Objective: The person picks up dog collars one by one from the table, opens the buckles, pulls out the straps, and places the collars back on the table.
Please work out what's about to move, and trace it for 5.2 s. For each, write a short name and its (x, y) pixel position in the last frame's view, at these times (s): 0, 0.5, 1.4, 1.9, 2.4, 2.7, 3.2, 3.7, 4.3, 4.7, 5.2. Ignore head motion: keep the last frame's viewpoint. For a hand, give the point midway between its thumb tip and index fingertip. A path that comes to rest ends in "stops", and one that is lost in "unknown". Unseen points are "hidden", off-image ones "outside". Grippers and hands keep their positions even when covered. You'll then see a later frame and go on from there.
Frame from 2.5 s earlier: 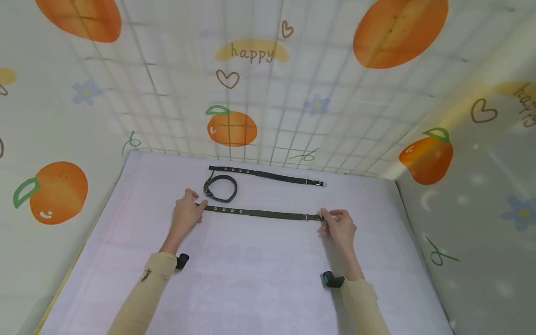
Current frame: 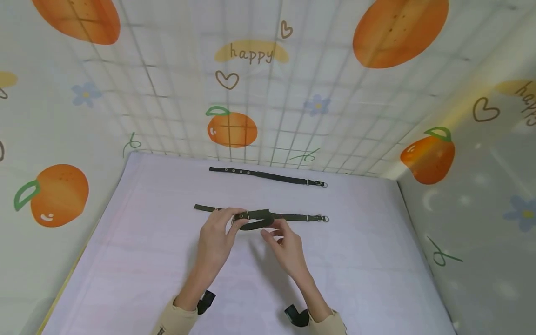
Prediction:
dark green dog collar with metal buckle: (254, 220) (261, 248) (275, 279) (278, 278) (280, 281) (279, 280) (277, 280) (278, 278) (287, 281) (278, 283) (273, 280)
left hand: (264, 215) (275, 241) (287, 267) (286, 266) (288, 269) (282, 263) (284, 267) (289, 269) (296, 278) (298, 279) (293, 272)
right hand: (283, 223) (286, 241) (288, 268) (294, 268) (295, 273) (297, 271) (296, 272) (300, 268) (297, 276) (300, 276) (294, 271)

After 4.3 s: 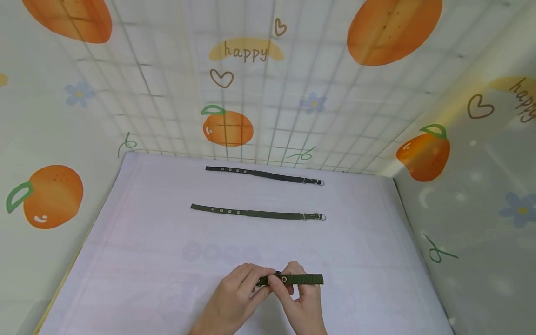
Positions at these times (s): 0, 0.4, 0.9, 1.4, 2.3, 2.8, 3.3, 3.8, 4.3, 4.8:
dark green dog collar with metal buckle: (283, 280) (274, 281) (269, 279) (263, 278) (272, 288) (273, 289) (272, 300) (270, 304) (267, 307) (270, 303)
left hand: (292, 277) (294, 278) (289, 271) (285, 266) (295, 277) (281, 272) (276, 276) (283, 280) (279, 278) (276, 276)

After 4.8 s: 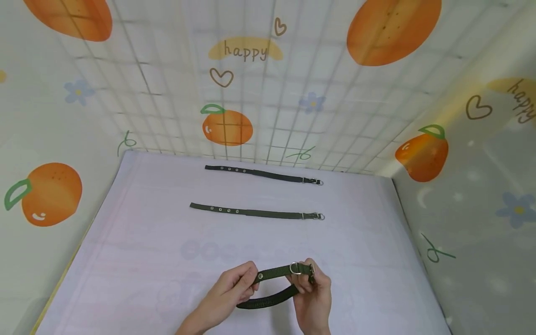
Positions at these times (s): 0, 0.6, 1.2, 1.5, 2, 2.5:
dark green dog collar with metal buckle: (269, 301) (269, 269) (260, 214) (262, 205) (260, 193) (260, 192)
left hand: (274, 275) (239, 220) (222, 200) (225, 189) (226, 181) (228, 182)
right hand: (325, 268) (337, 231) (346, 211) (341, 201) (336, 191) (334, 191)

